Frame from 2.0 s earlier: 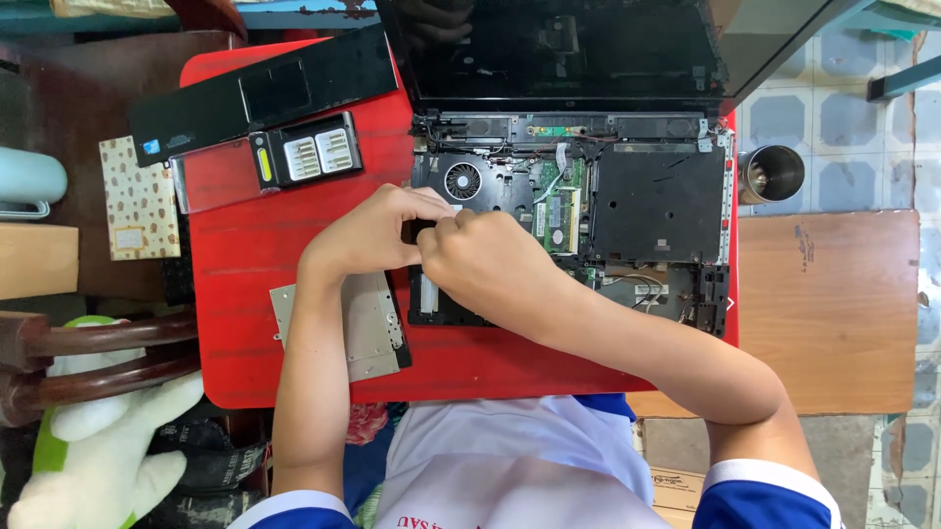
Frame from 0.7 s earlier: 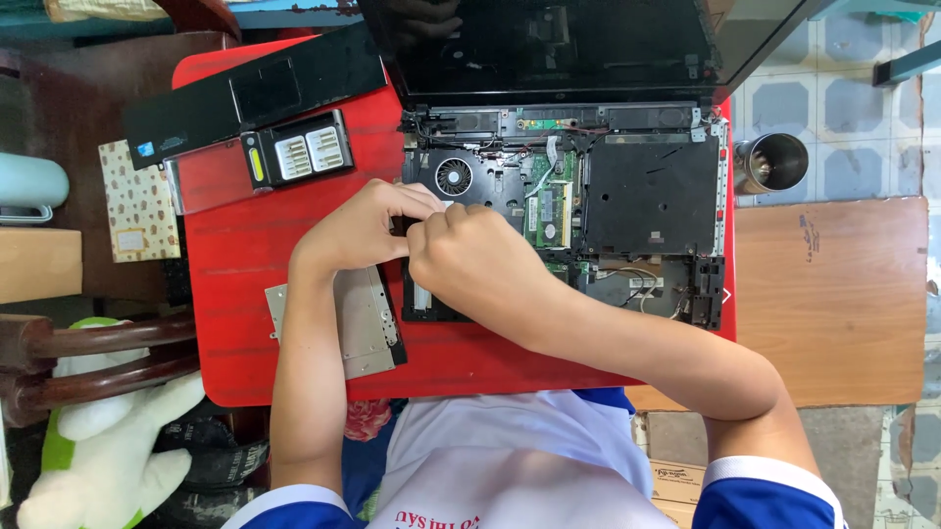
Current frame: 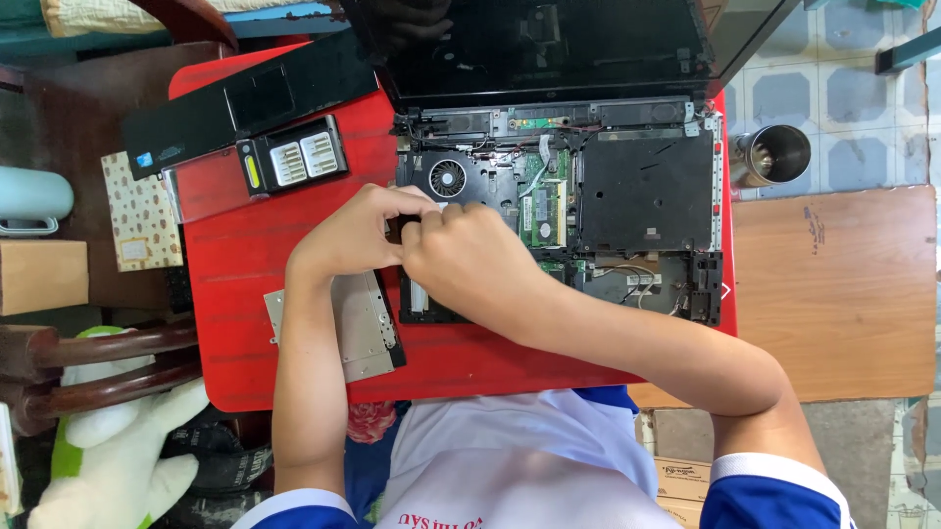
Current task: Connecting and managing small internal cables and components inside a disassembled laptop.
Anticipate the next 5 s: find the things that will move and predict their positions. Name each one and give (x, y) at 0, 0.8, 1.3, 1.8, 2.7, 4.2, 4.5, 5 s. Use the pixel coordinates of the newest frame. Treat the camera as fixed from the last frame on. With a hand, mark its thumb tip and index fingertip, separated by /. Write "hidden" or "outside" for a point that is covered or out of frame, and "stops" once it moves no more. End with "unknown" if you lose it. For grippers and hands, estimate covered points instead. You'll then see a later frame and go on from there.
left hand: (434, 263)/(445, 236) (437, 257)/(447, 229) (427, 258)/(442, 234) (428, 260)/(427, 238) (412, 238)/(413, 247) (411, 227)/(419, 220) stops
right hand: (434, 242)/(437, 246) (432, 242)/(434, 252) (427, 241)/(420, 245) (432, 248)/(424, 249) (451, 244)/(429, 235) (433, 218)/(443, 219) (428, 218)/(448, 228) (433, 230)/(413, 213)

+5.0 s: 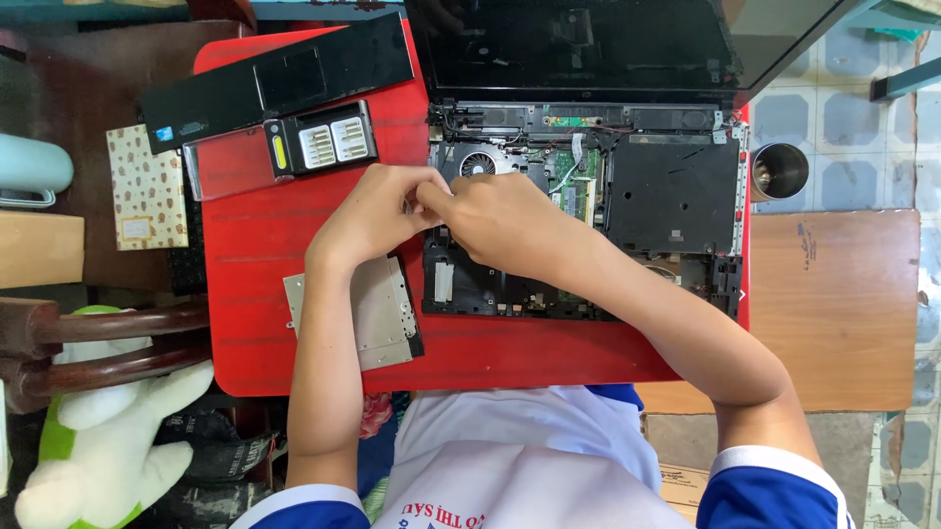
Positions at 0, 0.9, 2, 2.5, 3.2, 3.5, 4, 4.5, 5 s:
left hand: (435, 220)/(447, 217) (430, 219)/(451, 212) (431, 220)/(449, 212) (426, 222)/(448, 213) (427, 222)/(446, 211) (427, 222)/(447, 211) (441, 236)/(446, 219) (442, 236)/(441, 218) (451, 237)/(444, 220)
right hand: (463, 221)/(445, 203) (460, 213)/(443, 208) (461, 215)/(429, 203) (457, 217)/(424, 204) (462, 215)/(456, 220) (456, 212)/(446, 215) (456, 227)/(451, 208) (460, 214)/(440, 207) (465, 211)/(465, 213)

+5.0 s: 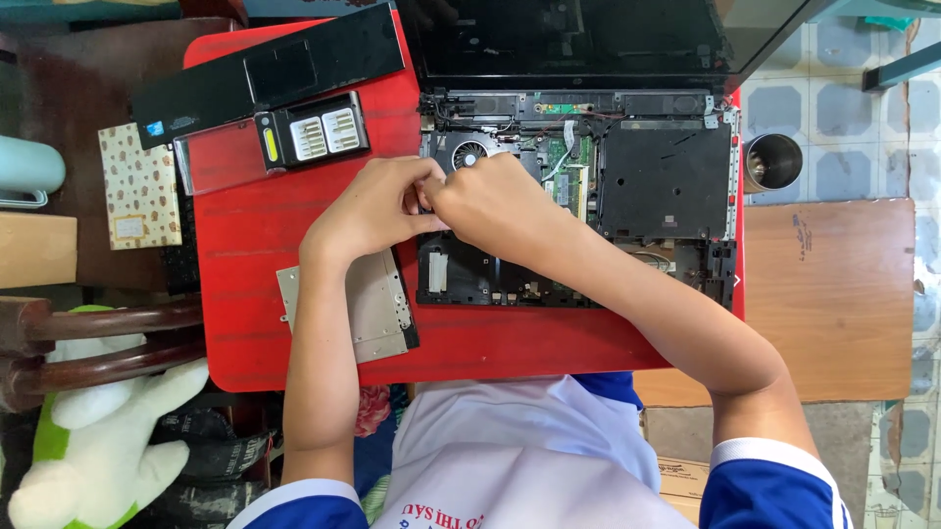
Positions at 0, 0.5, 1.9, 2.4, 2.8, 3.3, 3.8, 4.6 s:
right hand: (458, 201)/(458, 203) (449, 213)/(435, 195) (444, 191)/(437, 184) (450, 197)/(453, 188) (437, 206)/(429, 198) (450, 210)/(437, 198) (454, 207)/(436, 191) (448, 213)/(442, 192)

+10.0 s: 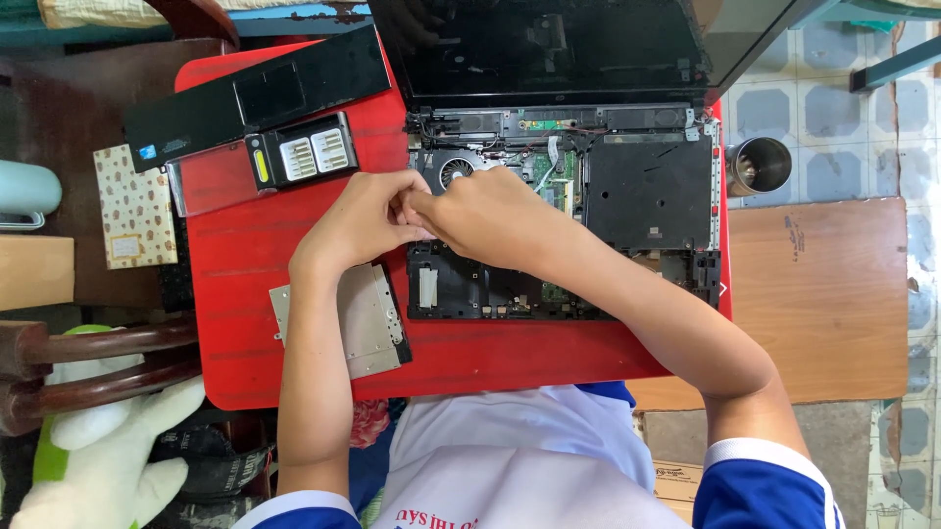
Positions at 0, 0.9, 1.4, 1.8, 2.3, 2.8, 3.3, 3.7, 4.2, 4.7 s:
right hand: (428, 222)/(430, 206) (448, 226)/(428, 209) (448, 226)/(429, 210) (434, 225)/(448, 214) (441, 221)/(443, 215) (446, 224)/(447, 215) (446, 222)/(432, 200) (441, 225)/(440, 213) (445, 222)/(433, 203) (441, 219)/(436, 204)

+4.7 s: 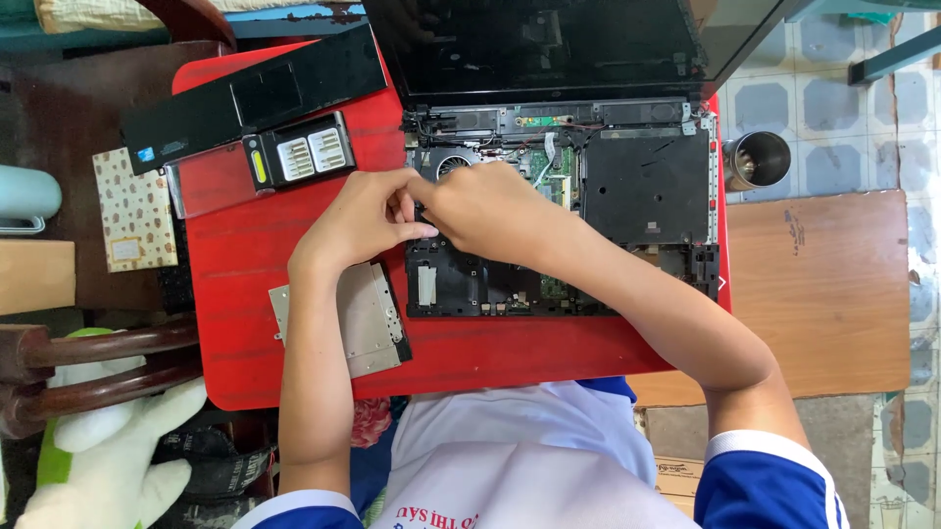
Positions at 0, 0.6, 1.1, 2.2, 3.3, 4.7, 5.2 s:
left hand: (427, 237)/(426, 214) (425, 237)/(426, 211) (421, 235)/(423, 211) (433, 228)/(429, 212) (469, 261)/(472, 234) (460, 224)/(466, 216) (460, 228)/(466, 222)
right hand: (438, 217)/(433, 202) (442, 220)/(430, 206) (438, 227)/(424, 226) (499, 236)/(491, 230) (498, 254)/(496, 240) (485, 234)/(458, 219) (469, 234)/(464, 221)

